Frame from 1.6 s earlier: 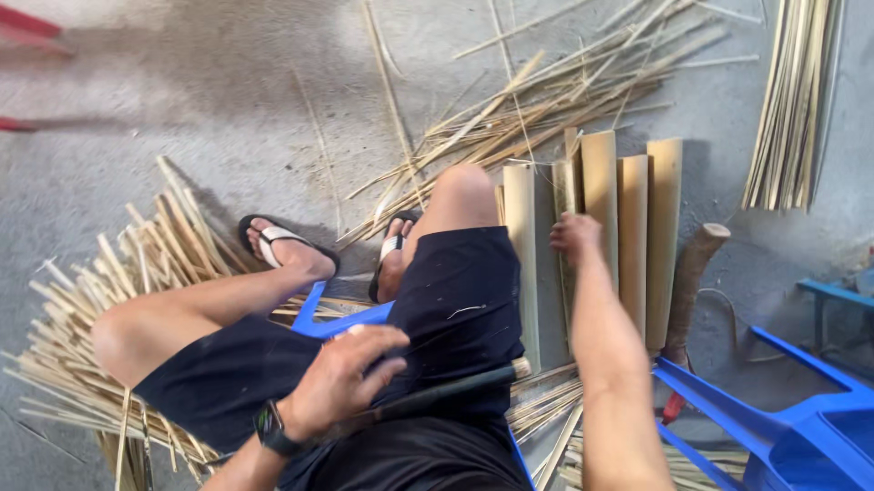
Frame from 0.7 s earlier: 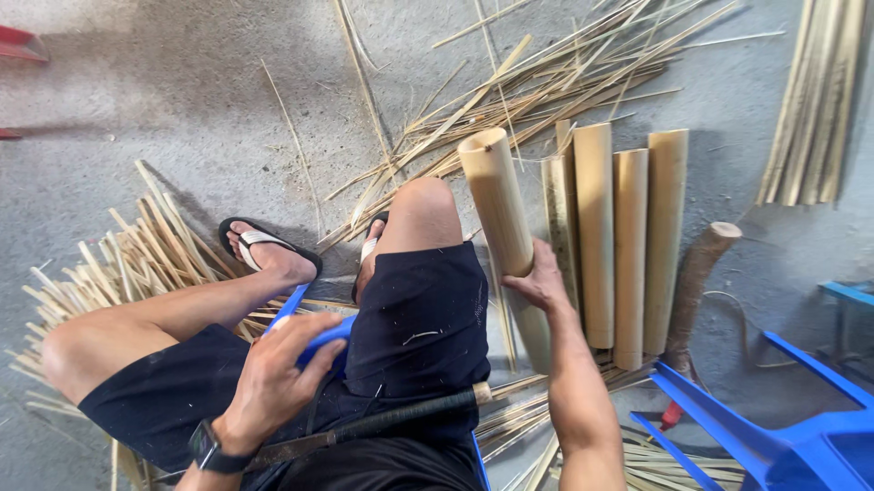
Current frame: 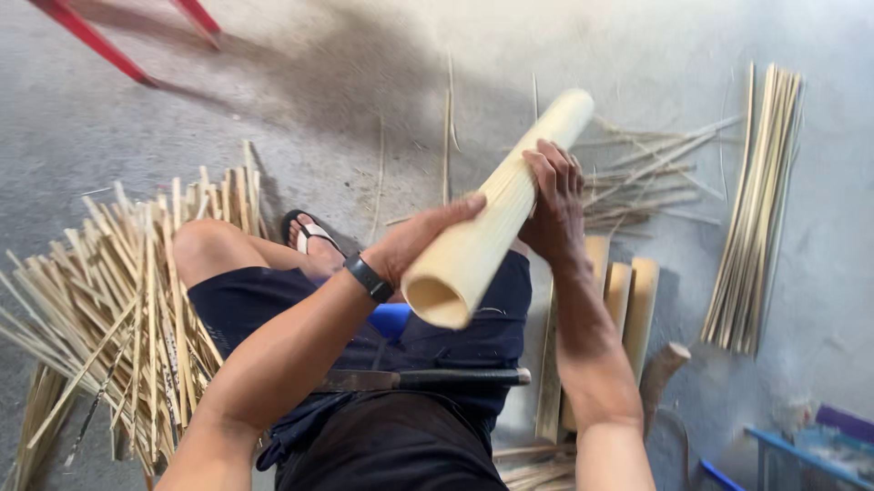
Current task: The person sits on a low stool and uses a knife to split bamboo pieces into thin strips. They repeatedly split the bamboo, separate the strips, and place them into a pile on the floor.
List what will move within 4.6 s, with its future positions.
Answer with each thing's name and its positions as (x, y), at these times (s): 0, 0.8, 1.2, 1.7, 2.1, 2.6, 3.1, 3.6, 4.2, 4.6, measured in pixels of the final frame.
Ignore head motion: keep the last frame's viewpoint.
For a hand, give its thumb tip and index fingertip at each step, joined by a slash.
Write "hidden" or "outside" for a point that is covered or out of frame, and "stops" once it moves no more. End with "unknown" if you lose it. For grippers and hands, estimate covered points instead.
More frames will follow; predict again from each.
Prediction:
hollow bamboo tube: (503, 205) (355, 147) (328, 190) (344, 210) (351, 223) (351, 226) (340, 214) (344, 211) (331, 214) (336, 222)
long knife with black handle: (407, 379) (383, 400) (448, 353) (410, 333) (399, 327) (386, 335) (390, 313) (406, 325) (389, 319) (377, 318)
left hand: (470, 196)/(497, 217) (390, 184)/(344, 98) (352, 225)/(313, 161) (369, 231)/(332, 182) (367, 247)/(337, 191) (367, 257)/(336, 192) (351, 247)/(325, 194) (355, 233)/(331, 221) (342, 242)/(325, 232) (346, 250)/(337, 239)
right hand: (514, 194)/(537, 151) (373, 407)/(377, 386) (432, 326)/(438, 334) (391, 289)/(387, 237) (379, 276)/(374, 221) (364, 283)/(376, 213) (367, 269)/(366, 213) (370, 260)/(368, 225) (364, 272)/(372, 205) (350, 274)/(367, 203)

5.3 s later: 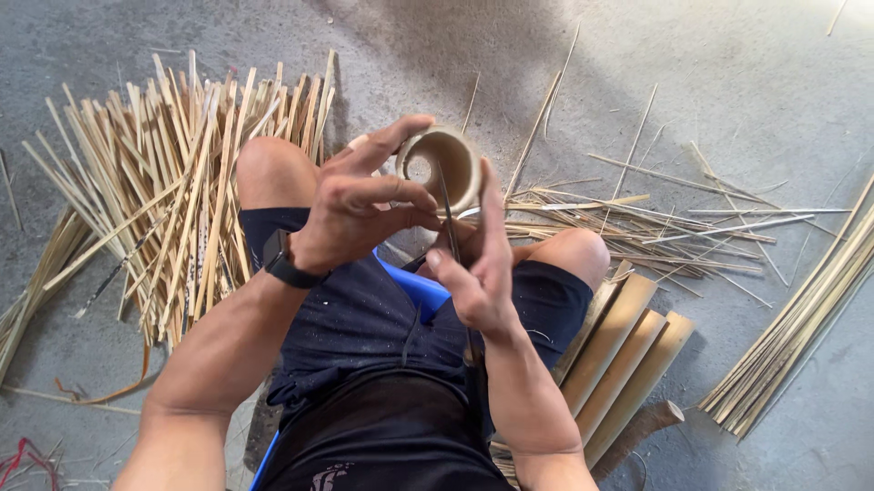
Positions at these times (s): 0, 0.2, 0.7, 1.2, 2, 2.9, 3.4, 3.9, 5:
left hand: (429, 218)/(423, 198) (429, 199)/(426, 182) (434, 203)/(431, 186) (437, 207)/(435, 187) (432, 200)/(433, 185) (429, 195)/(430, 181) (433, 204)/(436, 188) (438, 216)/(438, 199) (427, 205)/(429, 185)
right hand: (441, 244)/(478, 165) (430, 218)/(459, 161) (439, 232)/(481, 152) (437, 237)/(481, 152) (443, 234)/(475, 156) (442, 220)/(471, 162) (439, 235)/(479, 158) (441, 245)/(480, 165) (431, 240)/(478, 162)

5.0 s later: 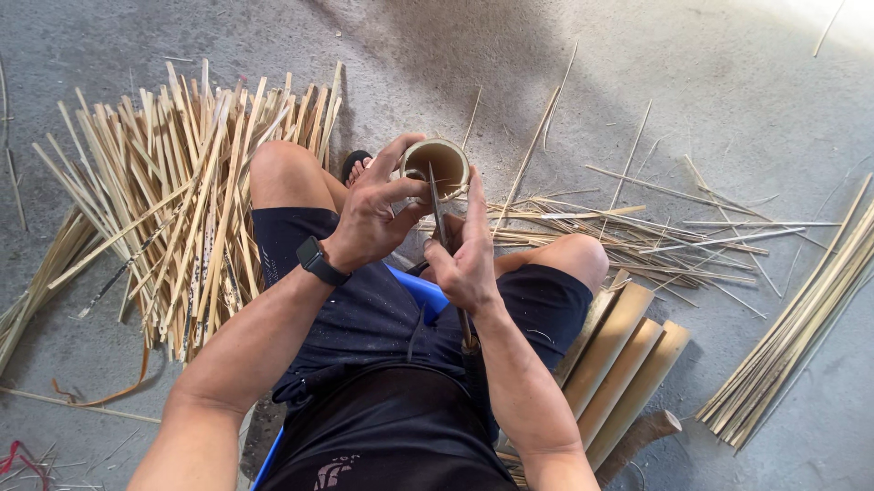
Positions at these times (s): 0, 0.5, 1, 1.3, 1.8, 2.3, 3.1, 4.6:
left hand: (430, 209)/(433, 189) (435, 219)/(429, 206) (433, 205)/(431, 190) (437, 210)/(436, 192) (447, 216)/(449, 197) (424, 203)/(422, 187) (442, 207)/(447, 188) (430, 217)/(434, 199)
right hand: (434, 244)/(481, 167) (446, 250)/(468, 172) (444, 244)/(470, 171) (440, 246)/(484, 168) (442, 253)/(496, 170) (433, 228)/(456, 175) (443, 240)/(493, 164) (434, 249)/(482, 174)

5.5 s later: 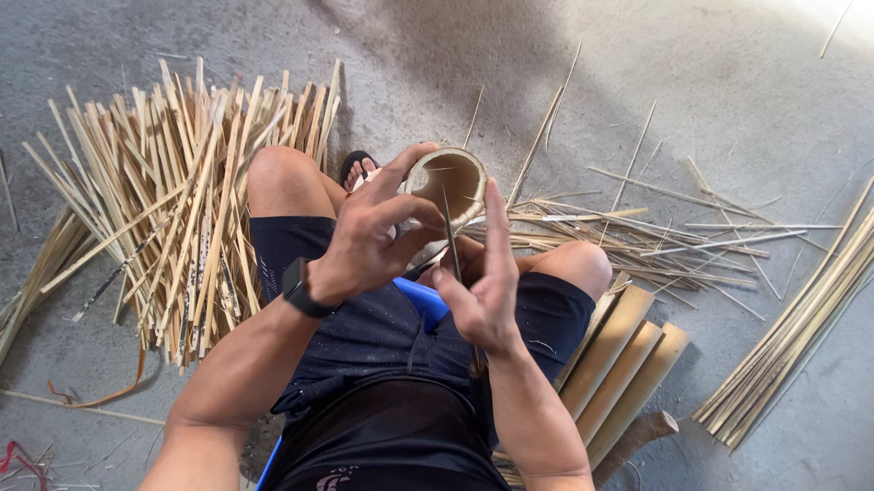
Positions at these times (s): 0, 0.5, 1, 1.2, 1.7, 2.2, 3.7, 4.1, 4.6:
hollow bamboo tube: (442, 190) (422, 165) (433, 176) (434, 177) (424, 172) (434, 174) (438, 175) (436, 174) (441, 160)
long knife with black handle: (468, 322) (458, 298) (460, 307) (461, 308) (458, 300) (464, 307) (466, 309) (468, 306) (470, 295)
left hand: (436, 237)/(434, 219) (421, 205)/(418, 191) (433, 216)/(432, 198) (434, 216)/(434, 198) (427, 211)/(421, 198) (429, 214)/(432, 197) (433, 213)/(434, 200) (434, 211)/(425, 193) (435, 203)/(425, 185)
right hand: (444, 275)/(498, 189) (435, 241)/(462, 173) (434, 251)/(479, 173) (435, 251)/(480, 173) (437, 232)/(445, 174) (442, 251)/(477, 172) (442, 250)/(485, 172) (445, 251)/(480, 166) (450, 239)/(470, 177)

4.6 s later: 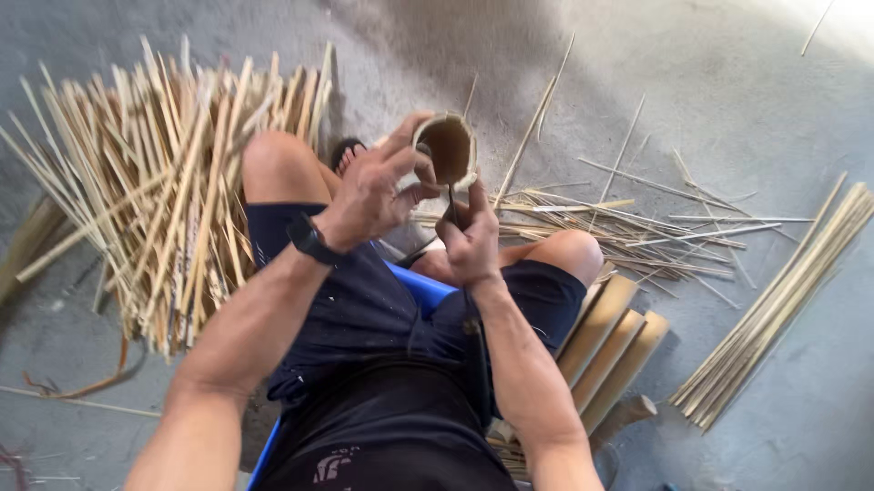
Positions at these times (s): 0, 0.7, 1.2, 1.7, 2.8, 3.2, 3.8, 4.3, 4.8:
hollow bamboo tube: (441, 155) (446, 173) (450, 173) (436, 180) (445, 178) (444, 182) (450, 178) (443, 177) (444, 195)
long knife with black handle: (467, 289) (468, 302) (469, 304) (457, 302) (467, 303) (466, 305) (462, 305) (466, 305) (470, 317)
left hand: (435, 197)/(426, 179) (443, 211)/(440, 194) (441, 215)/(443, 197) (433, 217)/(432, 205) (440, 216)/(444, 199) (444, 217)/(445, 197) (442, 218)/(441, 206) (441, 214)/(442, 200) (435, 238)/(433, 221)
right hand: (447, 235)/(467, 174) (445, 248)/(494, 171) (444, 249)/(498, 173) (433, 245)/(448, 192) (443, 251)/(486, 176) (441, 250)/(482, 172) (438, 233)/(443, 213) (444, 251)/(489, 178) (449, 275)/(488, 198)

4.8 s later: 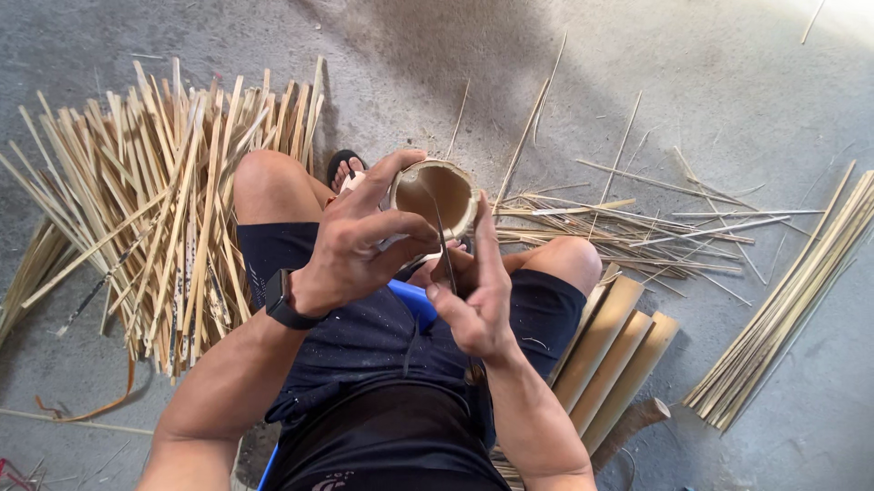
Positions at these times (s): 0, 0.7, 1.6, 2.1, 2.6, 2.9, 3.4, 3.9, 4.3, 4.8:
hollow bamboo tube: (433, 200) (434, 187) (432, 190) (431, 172) (438, 186) (435, 188) (432, 187) (435, 178) (433, 182) (440, 192)
long knife with black handle: (464, 325) (464, 317) (461, 320) (456, 303) (463, 316) (461, 317) (462, 315) (470, 316) (462, 314) (469, 329)
left hand: (425, 244)/(422, 228) (432, 222)/(430, 207) (434, 229)/(437, 207) (427, 219)/(424, 206) (435, 222)/(434, 208) (434, 223)/(434, 206) (434, 226)/(430, 213) (431, 215)/(430, 203) (430, 219)/(429, 203) (433, 236)/(427, 222)
right hand: (442, 282)/(480, 201) (440, 257)/(474, 179) (436, 266)/(476, 178) (429, 235)/(440, 210) (437, 259)/(481, 183) (435, 263)/(478, 185) (442, 263)/(461, 190) (445, 258)/(477, 181) (436, 260)/(479, 181) (447, 273)/(481, 189)

